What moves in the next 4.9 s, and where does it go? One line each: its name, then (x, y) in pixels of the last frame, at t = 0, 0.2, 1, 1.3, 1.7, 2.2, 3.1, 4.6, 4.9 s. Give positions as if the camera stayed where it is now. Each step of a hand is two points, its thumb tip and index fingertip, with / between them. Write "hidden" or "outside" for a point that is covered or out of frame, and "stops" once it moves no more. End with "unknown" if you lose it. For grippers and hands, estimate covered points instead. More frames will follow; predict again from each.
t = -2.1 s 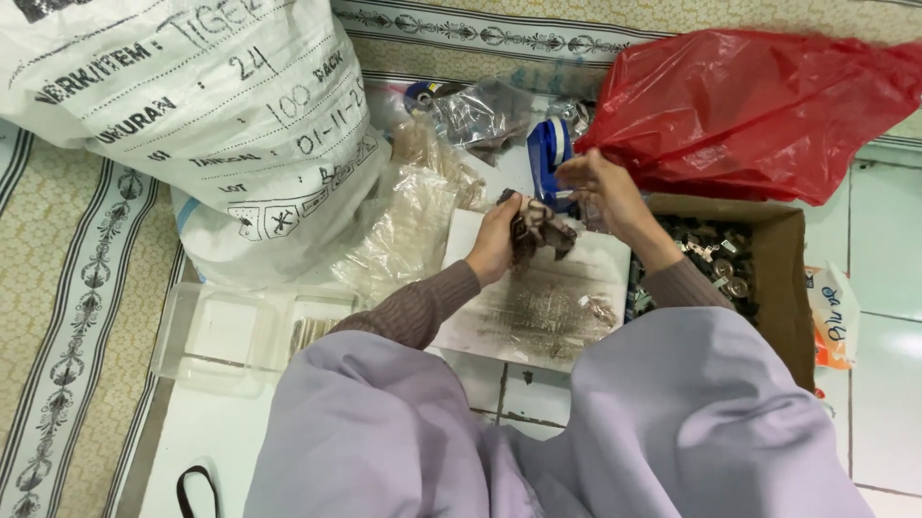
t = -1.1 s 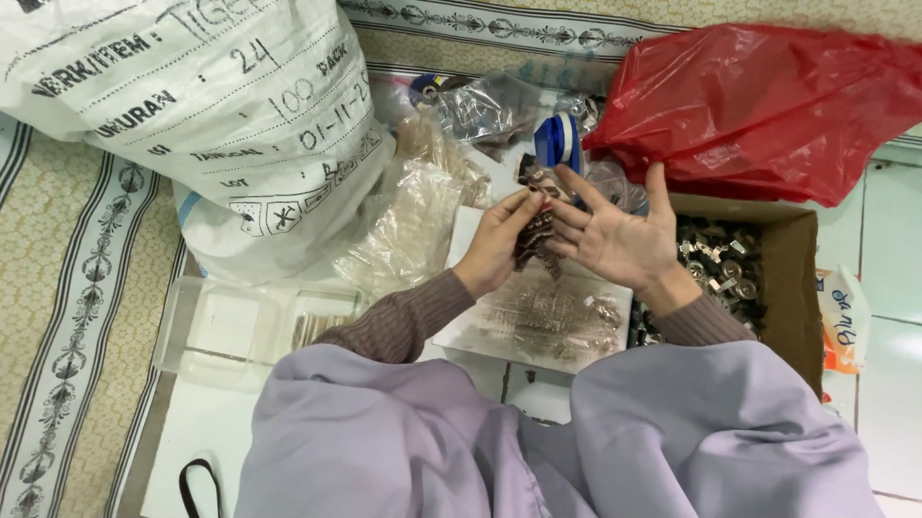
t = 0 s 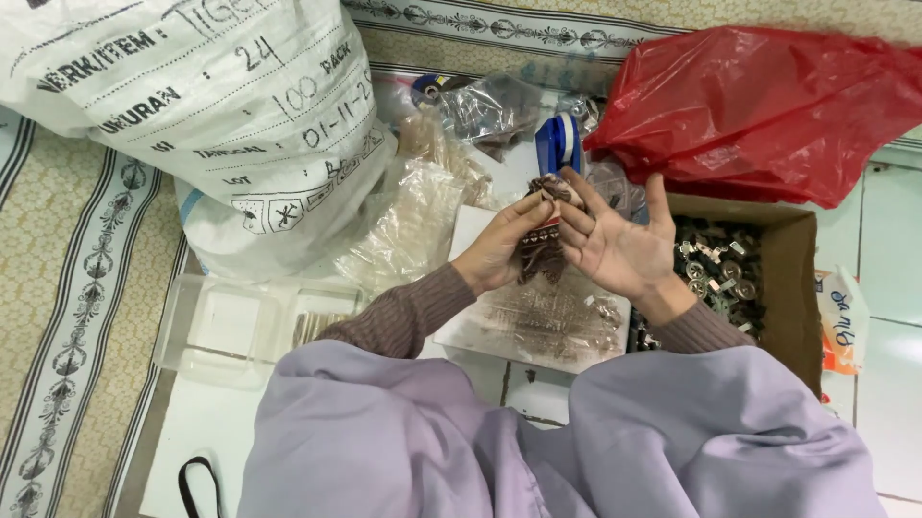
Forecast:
brown and cream patterned knit cloth: (543, 230) (537, 235) (546, 236) (542, 237) (539, 239) (554, 241) (562, 226) (577, 241) (559, 234)
left hand: (545, 205)/(554, 190) (538, 201)/(551, 195) (557, 206)/(565, 192) (549, 200)/(559, 205) (534, 198)/(550, 221) (573, 210)/(583, 188) (555, 190)/(573, 192) (549, 199)/(561, 199) (539, 190)/(556, 203)
right hand: (661, 179)/(568, 172) (651, 183)/(563, 179) (645, 190)/(556, 212) (618, 204)/(544, 212) (608, 219)/(540, 231) (651, 189)/(573, 204) (585, 206)/(593, 155) (602, 190)/(594, 221) (577, 214)/(598, 119)

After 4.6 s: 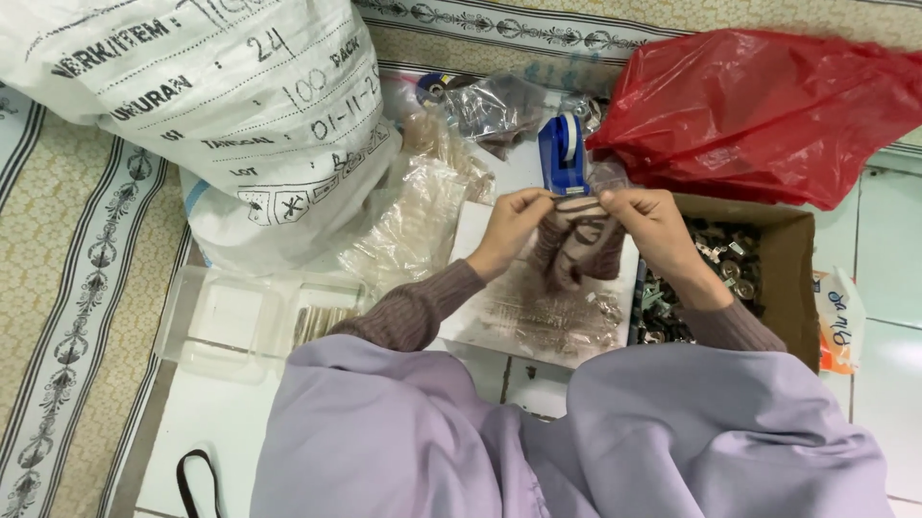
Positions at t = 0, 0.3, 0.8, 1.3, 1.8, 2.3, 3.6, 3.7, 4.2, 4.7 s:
brown and cream patterned knit cloth: (579, 242) (561, 234) (547, 215) (549, 232) (549, 233) (534, 237) (541, 239) (534, 239) (564, 208) (589, 183)
left hand: (552, 199)/(564, 200) (542, 190)/(559, 204) (524, 185)/(537, 187) (557, 204)/(568, 188) (537, 203)/(553, 197) (533, 196)/(551, 197) (534, 190)/(549, 197) (523, 178)/(535, 182) (588, 238)/(593, 216) (593, 283)/(603, 232)
right hand: (605, 191)/(597, 222) (581, 214)/(604, 120) (720, 142)/(619, 136) (719, 155)/(610, 134) (644, 199)/(572, 170) (662, 188)/(575, 156) (672, 167)/(588, 158) (646, 174)/(588, 171) (578, 229)/(563, 223) (622, 219)/(608, 214)

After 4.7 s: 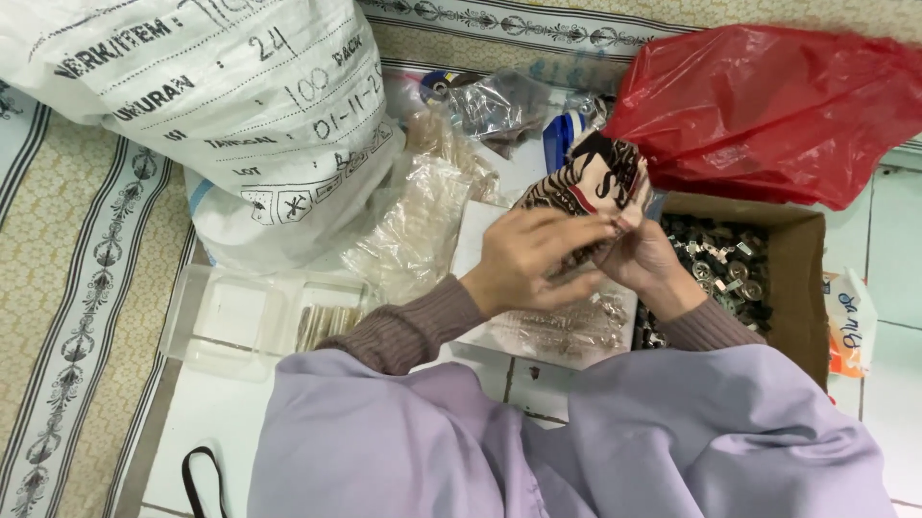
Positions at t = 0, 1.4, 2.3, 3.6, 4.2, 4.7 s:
brown and cream patterned knit cloth: (594, 183) (608, 210) (595, 230) (584, 224) (621, 213) (589, 252)
left hand: (598, 285)/(608, 233) (527, 262)/(605, 199) (535, 257)/(609, 218) (566, 289)/(620, 226) (566, 222)/(613, 247) (565, 265)/(594, 283)
right hand: (628, 219)/(614, 214) (655, 148)/(605, 171) (625, 222)/(603, 254) (638, 208)/(616, 228) (577, 267)/(577, 248) (578, 286)/(580, 297)

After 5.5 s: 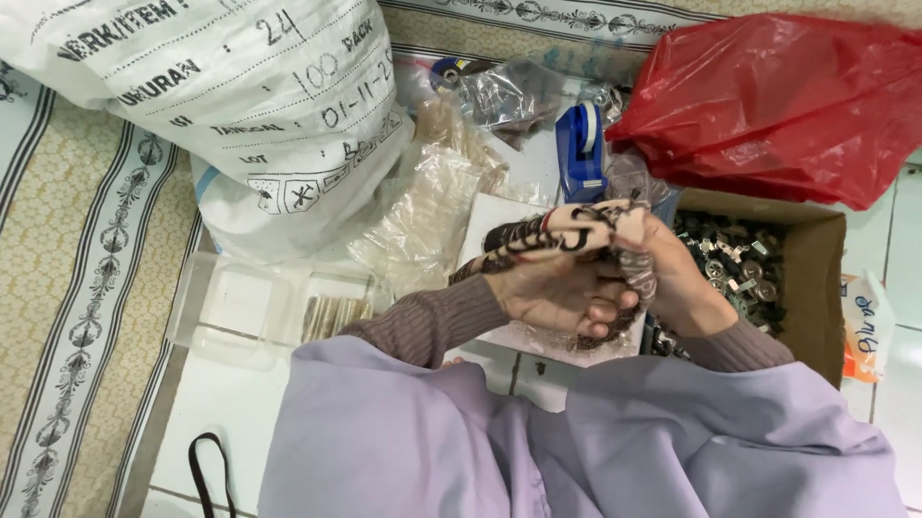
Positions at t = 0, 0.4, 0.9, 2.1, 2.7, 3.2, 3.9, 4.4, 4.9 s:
brown and cream patterned knit cloth: (576, 237) (629, 214) (616, 209) (625, 217) (645, 218) (628, 226) (636, 236) (588, 242) (539, 216)
left hand: (569, 246)/(635, 272) (525, 195)/(623, 245) (505, 230)/(566, 146) (535, 235)/(591, 180) (501, 188)/(579, 177) (512, 195)/(584, 188) (517, 194)/(590, 193) (594, 247)/(587, 197) (540, 180)/(545, 171)
right hand: (612, 231)/(607, 247) (669, 215)/(627, 203) (638, 223)/(608, 226) (623, 203)/(608, 214) (679, 170)/(640, 190) (614, 227)/(622, 205) (649, 206)/(627, 234) (579, 252)/(590, 231) (605, 232)/(603, 181)

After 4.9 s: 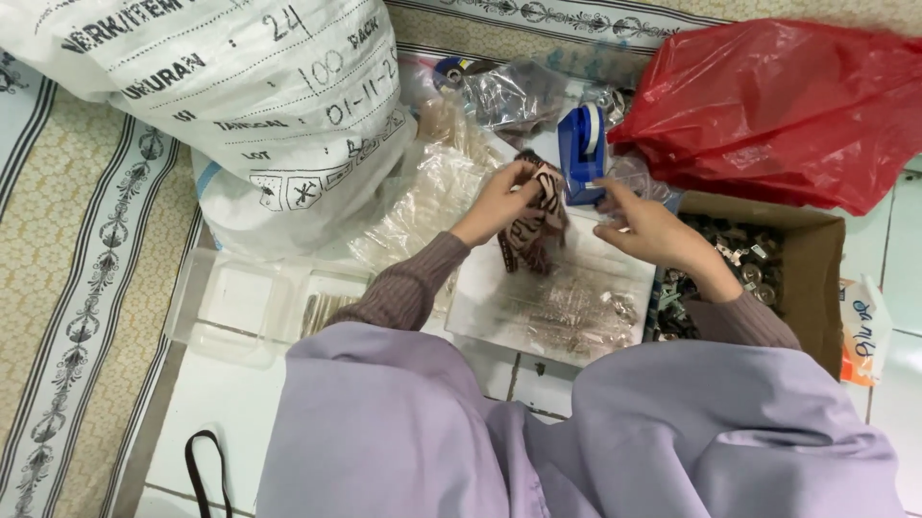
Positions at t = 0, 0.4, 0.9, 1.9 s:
brown and cream patterned knit cloth: (536, 216) (559, 132) (526, 156) (516, 149)
left hand: (537, 179)/(542, 171) (573, 176)/(573, 168) (564, 200)/(561, 168) (665, 310)/(682, 282)
right hand: (602, 231)/(599, 181) (563, 158)/(578, 137) (579, 209)/(579, 174) (707, 344)/(722, 320)

